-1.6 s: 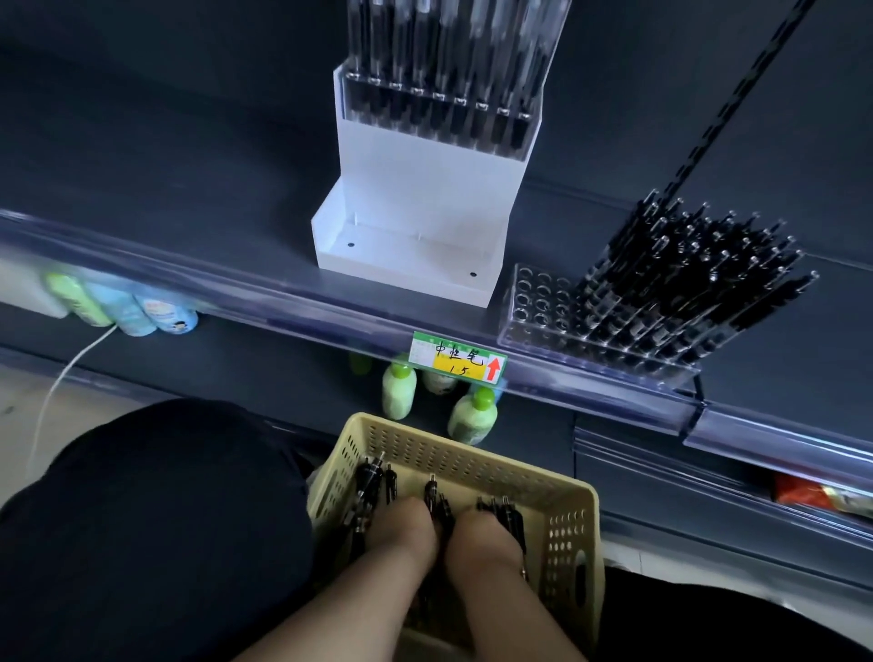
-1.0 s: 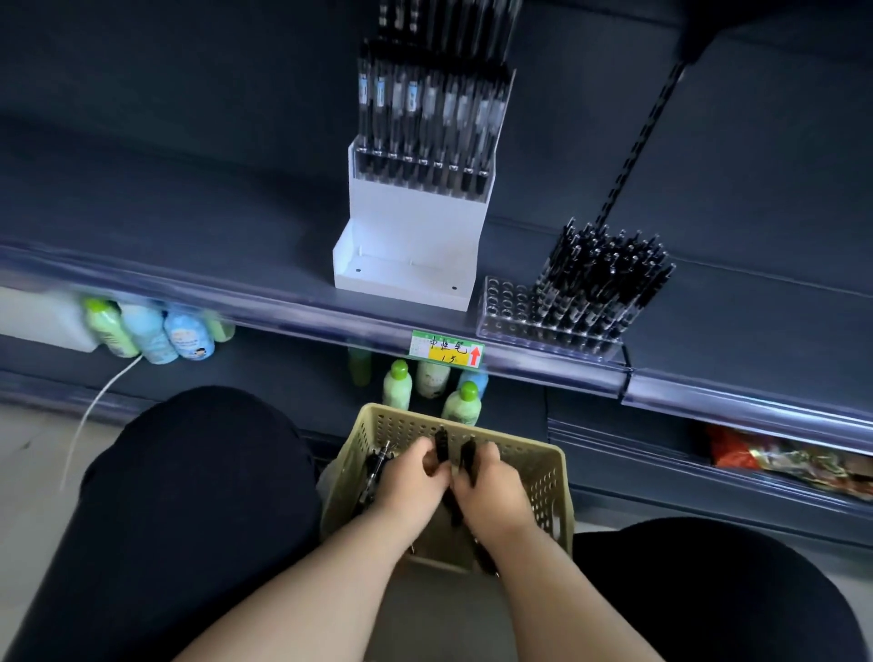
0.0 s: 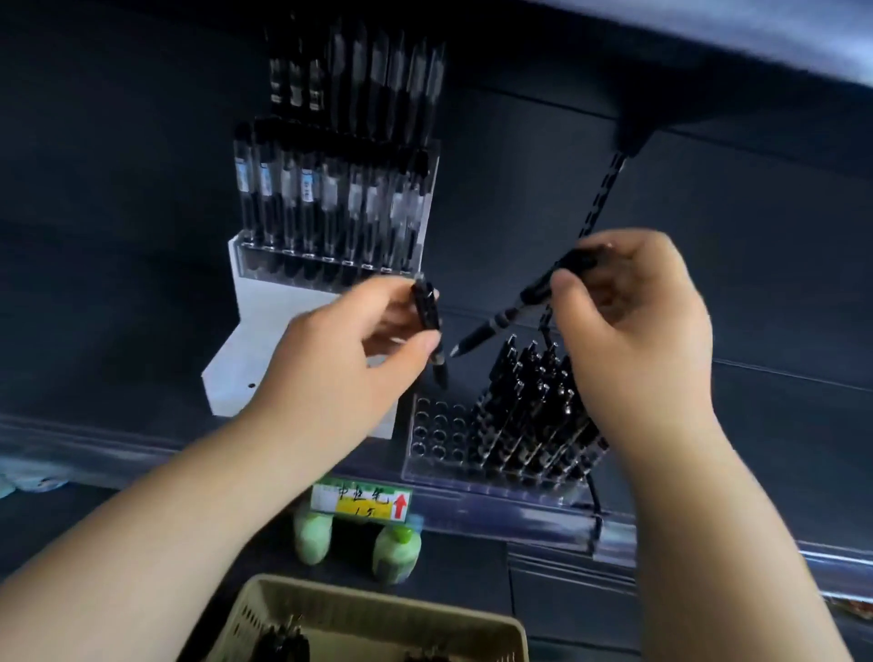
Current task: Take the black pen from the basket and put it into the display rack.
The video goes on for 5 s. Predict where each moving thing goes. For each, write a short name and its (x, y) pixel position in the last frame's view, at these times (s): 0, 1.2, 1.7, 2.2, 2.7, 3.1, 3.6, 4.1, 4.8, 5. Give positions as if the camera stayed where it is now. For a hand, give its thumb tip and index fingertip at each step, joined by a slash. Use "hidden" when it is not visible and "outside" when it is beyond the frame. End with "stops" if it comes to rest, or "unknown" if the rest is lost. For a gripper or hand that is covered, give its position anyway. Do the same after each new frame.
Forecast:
black retractable pen: (431, 330) (446, 344) (477, 383) (471, 381) stops
black retractable pen: (520, 306) (474, 372) stops
black retractable pen: outside outside outside outside outside outside outside outside (364, 601) (357, 554)
left hand: (438, 337)/(445, 294) (453, 360)/(457, 329) (481, 390)/(482, 372) (469, 390)/(461, 379) (404, 495)/(420, 459) (336, 656)/(363, 627) outside outside (370, 624)/(361, 589) (367, 581)/(362, 559)
right hand: (556, 270)/(575, 252) (496, 326)/(480, 321) (509, 322)/(493, 316) (504, 319)/(485, 315) (441, 509)/(429, 501) outside outside outside (425, 628)/(439, 611) (492, 599)/(493, 593)

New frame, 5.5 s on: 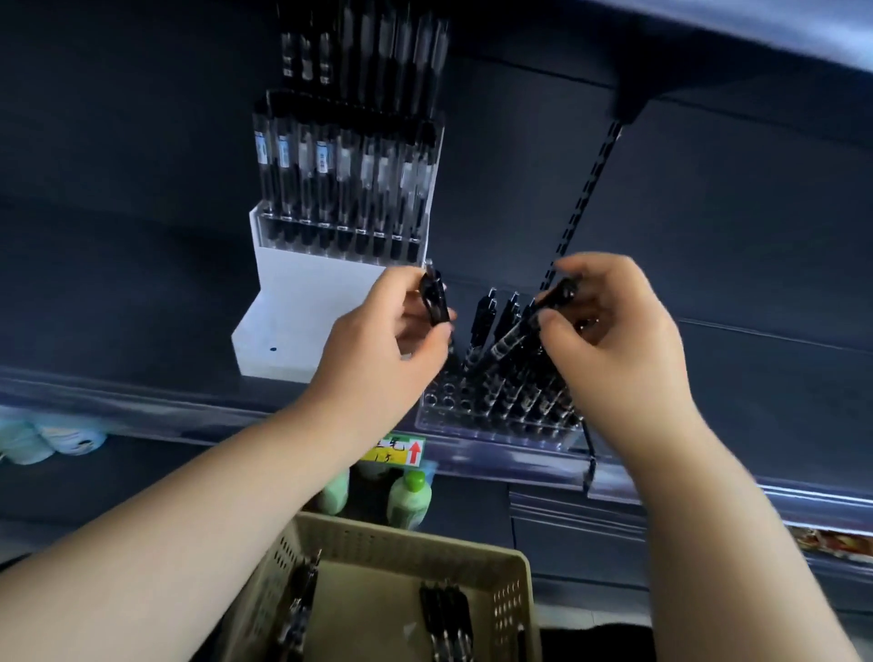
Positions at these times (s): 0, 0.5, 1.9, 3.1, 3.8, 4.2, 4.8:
black retractable pen: (439, 311) (427, 317) (485, 365) hidden hidden hidden hidden
black retractable pen: (518, 332) (490, 316) (498, 322) hidden hidden hidden hidden
black retractable pen: hidden hidden hidden hidden hidden (317, 574) (345, 579)
left hand: (448, 330)/(449, 295) (436, 331)/(439, 301) (488, 377)/(481, 368) (352, 551)/(361, 528) unknown
right hand: (541, 311)/(551, 266) (497, 320)/(492, 281) (512, 316)/(502, 301) (428, 583)/(416, 563) (423, 627)/(440, 613) (405, 616)/(426, 601) (396, 584)/(413, 565)

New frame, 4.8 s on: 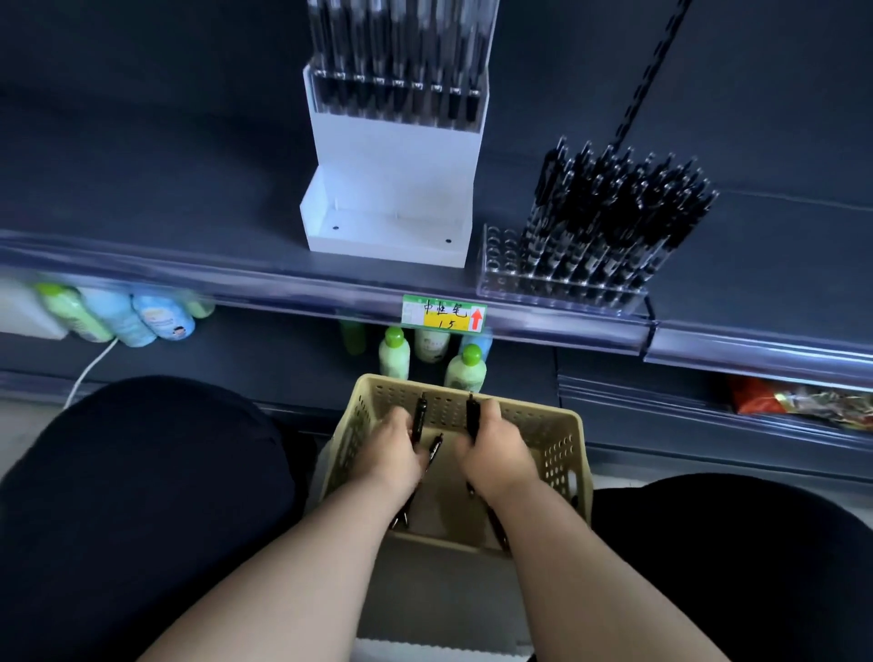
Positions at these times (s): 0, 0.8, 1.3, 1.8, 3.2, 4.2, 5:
black retractable pen: (416, 430) (486, 168) (500, 142) (494, 143) (527, 190) hidden hidden
black retractable pen: (473, 429) (600, 124) (553, 134) (542, 153) hidden hidden hidden
left hand: (421, 441)/(411, 425) (495, 173)/(499, 147) (506, 143)/(500, 124) (502, 143)/(494, 127) (528, 202)/(532, 195) (452, 356)/(468, 329) (409, 442)/(416, 453)
right hand: (461, 431)/(475, 418) (649, 83)/(631, 83) (558, 100)/(568, 75) (547, 126)/(549, 103) (574, 75)/(553, 119) (535, 322)/(523, 325) (484, 464)/(482, 462)

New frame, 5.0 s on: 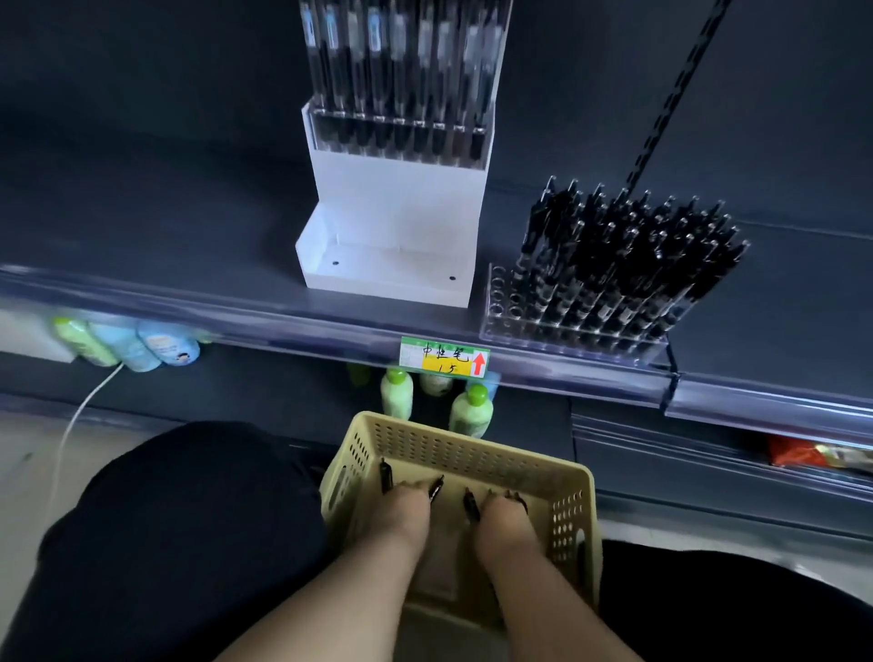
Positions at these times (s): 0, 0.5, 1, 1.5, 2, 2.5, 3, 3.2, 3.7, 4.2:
black retractable pen: (432, 494) (434, 475) (401, 535) (490, 232) (486, 159) (473, 179) (535, 238) (541, 250) (533, 268) hidden
black retractable pen: (473, 510) (447, 493) outside (567, 194) (560, 197) (532, 195) hidden hidden hidden hidden
left hand: (407, 489)/(415, 498) (437, 489)/(434, 476) (435, 424)/(429, 414) (478, 270)/(476, 251) (480, 204)/(479, 192) (477, 216)/(479, 197) (541, 267)/(534, 254) (544, 272)/(533, 266) (520, 286)/(500, 274) (449, 400)/(456, 384)
right hand: (487, 516)/(486, 511) (454, 496)/(464, 483) (474, 407)/(480, 400) (574, 165)/(596, 103) (561, 186)/(563, 143) (545, 223)/(542, 196) (577, 187)/(574, 167) (582, 197)/(577, 176) (571, 232)/(563, 215) (496, 419)/(485, 400)

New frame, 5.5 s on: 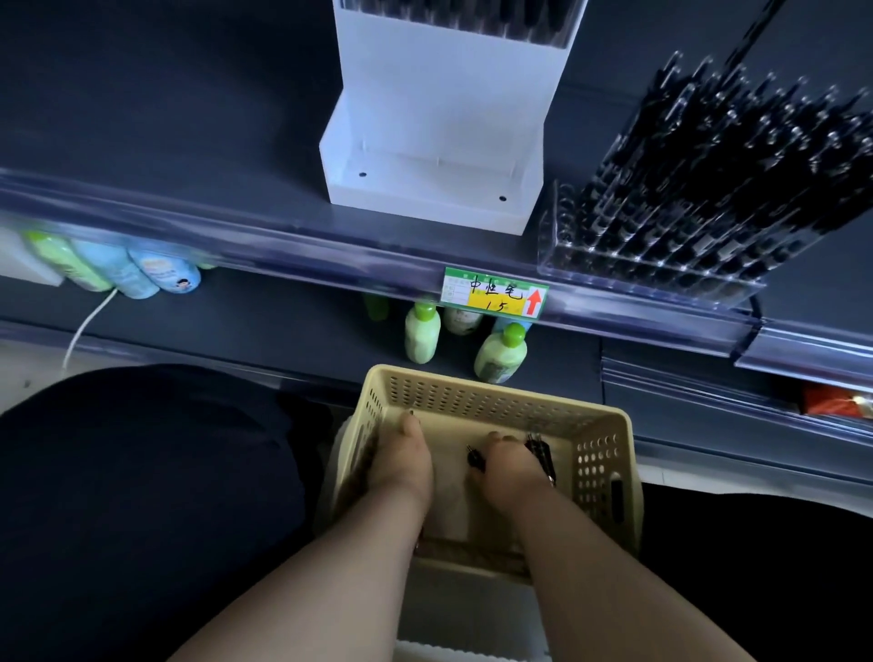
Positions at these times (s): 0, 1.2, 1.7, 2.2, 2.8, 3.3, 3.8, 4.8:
black retractable pen: hidden (593, 169) (566, 70) (572, 66) (576, 59) (572, 47) (598, 63) (599, 144)
black retractable pen: (477, 461) (629, 216) (721, 39) (641, 57) (628, 80) (612, 110) stops
left hand: (406, 423)/(410, 426) (608, 192)/(612, 149) (588, 43)/(595, 9) (588, 44)/(600, 8) (594, 40)/(595, 12) (590, 30)/outside (611, 59)/(609, 16) (573, 234)/(585, 212)
right hand: (475, 459)/(490, 445) (660, 183)/(720, 139) outside outside (664, 21)/outside (640, 49)/outside (673, 15)/(646, 12) (702, 237)/(673, 234)

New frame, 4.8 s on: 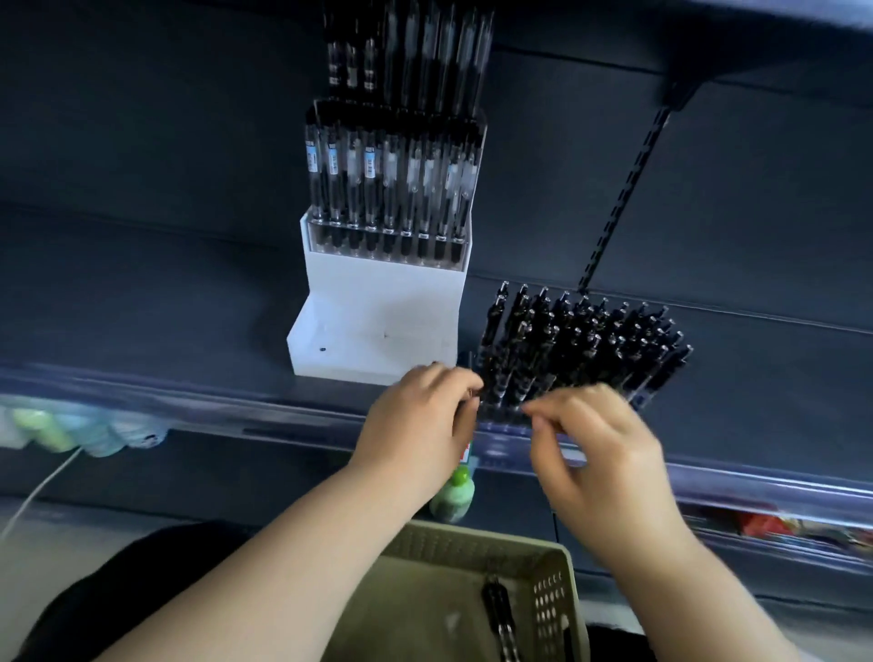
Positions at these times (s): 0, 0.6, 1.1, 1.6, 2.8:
black retractable pen: (498, 628) (498, 628) (475, 607) (461, 621) (454, 310)
black retractable pen: (509, 628) (509, 628) (486, 613) (491, 619) (505, 315)
left hand: (471, 402)/(478, 386) (449, 620)/(443, 619) (479, 606)/(467, 604) (471, 576)/(461, 567) (458, 308)/(458, 284)
right hand: (542, 412)/(528, 408) (525, 637)/(521, 622) (489, 612)/(486, 606) (480, 572)/(482, 560) (507, 295)/(510, 283)

